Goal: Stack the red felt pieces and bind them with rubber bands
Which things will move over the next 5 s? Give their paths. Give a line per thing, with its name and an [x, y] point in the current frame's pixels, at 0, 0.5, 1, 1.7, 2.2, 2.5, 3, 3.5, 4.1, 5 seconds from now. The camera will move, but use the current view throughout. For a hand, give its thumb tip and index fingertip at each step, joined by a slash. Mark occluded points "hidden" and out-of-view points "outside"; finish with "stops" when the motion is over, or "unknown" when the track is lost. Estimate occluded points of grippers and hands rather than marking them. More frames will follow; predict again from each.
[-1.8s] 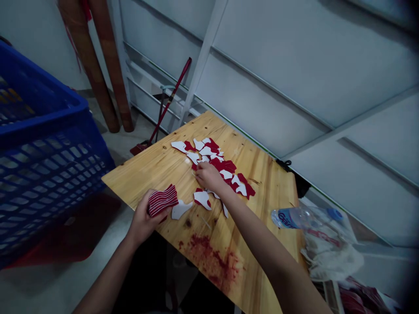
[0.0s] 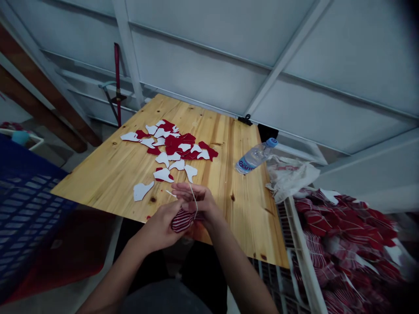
stack of red felt pieces: [183, 219] [178, 218] [173, 208] [158, 212] [168, 203] [175, 202] [171, 219] [174, 243] [177, 248] [170, 236]
rubber band: [195, 201] [179, 188] [188, 191] [182, 203] [182, 203] [179, 202] [178, 221] [181, 243] [188, 239] [182, 226]
left hand: [188, 224]/[192, 216] [171, 224]/[181, 212] [171, 211]/[174, 208] [171, 214]/[170, 206] [173, 215]/[173, 195] [170, 198]/[175, 197] [175, 211]/[180, 205] [177, 227]/[185, 232] [187, 259]/[189, 251] [181, 237]/[180, 227]
right hand: [182, 206]/[178, 186] [174, 177]/[191, 187] [176, 191]/[171, 181] [168, 215]/[166, 188] [172, 209]/[173, 192] [175, 200]/[178, 195] [185, 202]/[191, 222] [184, 223]/[181, 220] [183, 223]/[182, 221] [188, 226]/[174, 204]

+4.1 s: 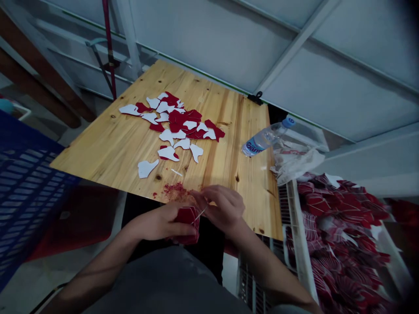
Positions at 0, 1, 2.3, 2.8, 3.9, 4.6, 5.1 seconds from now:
stack of red felt pieces: [187, 223] [179, 212] [185, 191] [209, 184] outside hidden hidden
rubber band: [199, 215] [195, 204] [185, 186] [211, 182] hidden hidden hidden
left hand: [198, 233]/[199, 226] [191, 214]/[188, 204] [175, 191]/[184, 194] [205, 190]/[205, 172] outside/[375, 296] [350, 229]/[323, 207] [269, 180]/[256, 172]
right hand: [193, 200]/[192, 198] [200, 203]/[186, 182] [180, 196]/[176, 190] [214, 185]/[218, 180] outside outside unknown

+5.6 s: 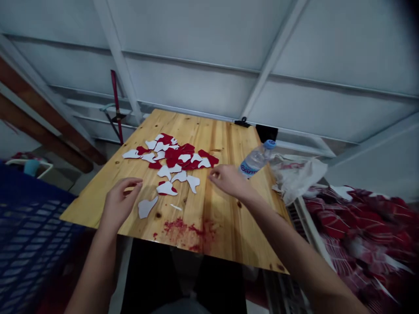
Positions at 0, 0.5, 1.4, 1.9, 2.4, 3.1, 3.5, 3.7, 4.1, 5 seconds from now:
stack of red felt pieces: hidden [202, 176] [191, 207] [110, 223] [137, 216] [132, 211] [147, 216] [143, 214] [145, 204] [139, 200]
left hand: [144, 183]/[144, 182] [169, 191]/[172, 187] [190, 206]/[190, 203] [127, 216]/[132, 212] [138, 208]/[150, 209] [142, 209]/[144, 204] [150, 209]/[160, 207] [153, 212]/[157, 205] [153, 200]/[155, 196] [146, 196]/[148, 190]
right hand: [210, 176]/[211, 177] [206, 178]/[205, 179] [189, 201]/[186, 198] [152, 203]/[148, 204] [148, 199]/[149, 206] [172, 184]/[173, 184] [154, 199]/[148, 196] [180, 182]/[178, 178] [180, 176]/[178, 177] [166, 177]/[170, 175]

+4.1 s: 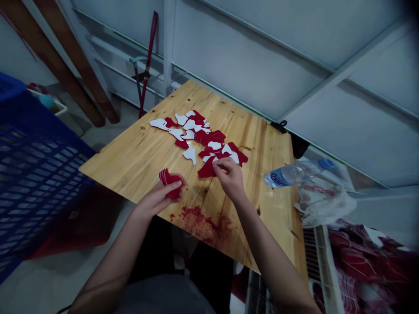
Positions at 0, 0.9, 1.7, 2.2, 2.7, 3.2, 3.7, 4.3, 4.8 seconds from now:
stack of red felt pieces: [172, 184] [165, 178] [175, 185] [158, 180] [146, 180] [146, 180] [129, 178] [147, 186] [138, 175]
left hand: [183, 183]/[181, 179] [174, 177]/[175, 169] [179, 187]/[184, 180] [163, 181]/[167, 169] [148, 175]/[156, 173] [143, 172]/[156, 178] [135, 185]/[142, 171] [147, 184]/[160, 183] [143, 173]/[148, 167]
right hand: [213, 166]/[210, 166] [192, 161]/[196, 159] [187, 180]/[183, 177] [182, 150]/[187, 147] [173, 138]/[176, 136] [155, 169]/[146, 178] [162, 129]/[162, 131] [136, 174]/[132, 174] [172, 140]/[168, 141]

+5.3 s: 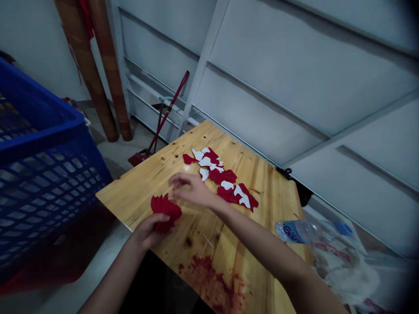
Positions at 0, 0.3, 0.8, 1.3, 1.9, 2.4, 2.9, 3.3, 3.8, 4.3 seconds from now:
stack of red felt pieces: [166, 212] [157, 205] [176, 220] [218, 247] [254, 278] [260, 292] [258, 299] [220, 257] [200, 211] [174, 210]
left hand: [171, 220]/[174, 207] [161, 214]/[168, 194] [174, 212]/[177, 215] [234, 271]/[229, 252] [264, 302]/[256, 278] outside/[266, 301] unknown
right hand: [171, 188]/[170, 181] [194, 161]/[194, 158] [191, 211]/[182, 213] [213, 284]/[217, 242] outside/[248, 260] [249, 295]/[251, 270] [239, 297]/[239, 278] [221, 254]/[218, 253] [213, 194]/[198, 202] [208, 200]/[207, 198]

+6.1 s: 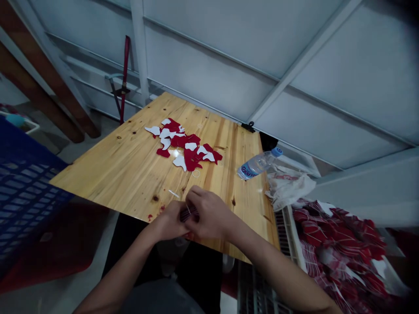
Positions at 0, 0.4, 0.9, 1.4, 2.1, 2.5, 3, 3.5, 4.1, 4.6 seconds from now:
stack of red felt pieces: [189, 214] [193, 214] [180, 209] [177, 207] [172, 207] [176, 202] [175, 208] [182, 218] [172, 240] [157, 230]
rubber band: [189, 210] [190, 207] [191, 207] [176, 209] [171, 207] [173, 201] [171, 208] [187, 209] [193, 235] [180, 216]
left hand: [192, 225]/[193, 221] [200, 220]/[201, 220] [185, 209]/[186, 205] [180, 212]/[183, 204] [166, 212]/[166, 200] [171, 208]/[170, 181] [177, 221]/[177, 207] [183, 215]/[182, 212] [174, 245]/[184, 227] [154, 209]/[162, 216]
right hand: [190, 218]/[187, 211] [188, 217]/[189, 191] [212, 212]/[211, 219] [191, 211]/[189, 193] [165, 227]/[169, 207] [173, 213]/[177, 200] [180, 222]/[180, 203] [192, 229]/[195, 199] [191, 224]/[195, 232] [202, 223]/[195, 233]

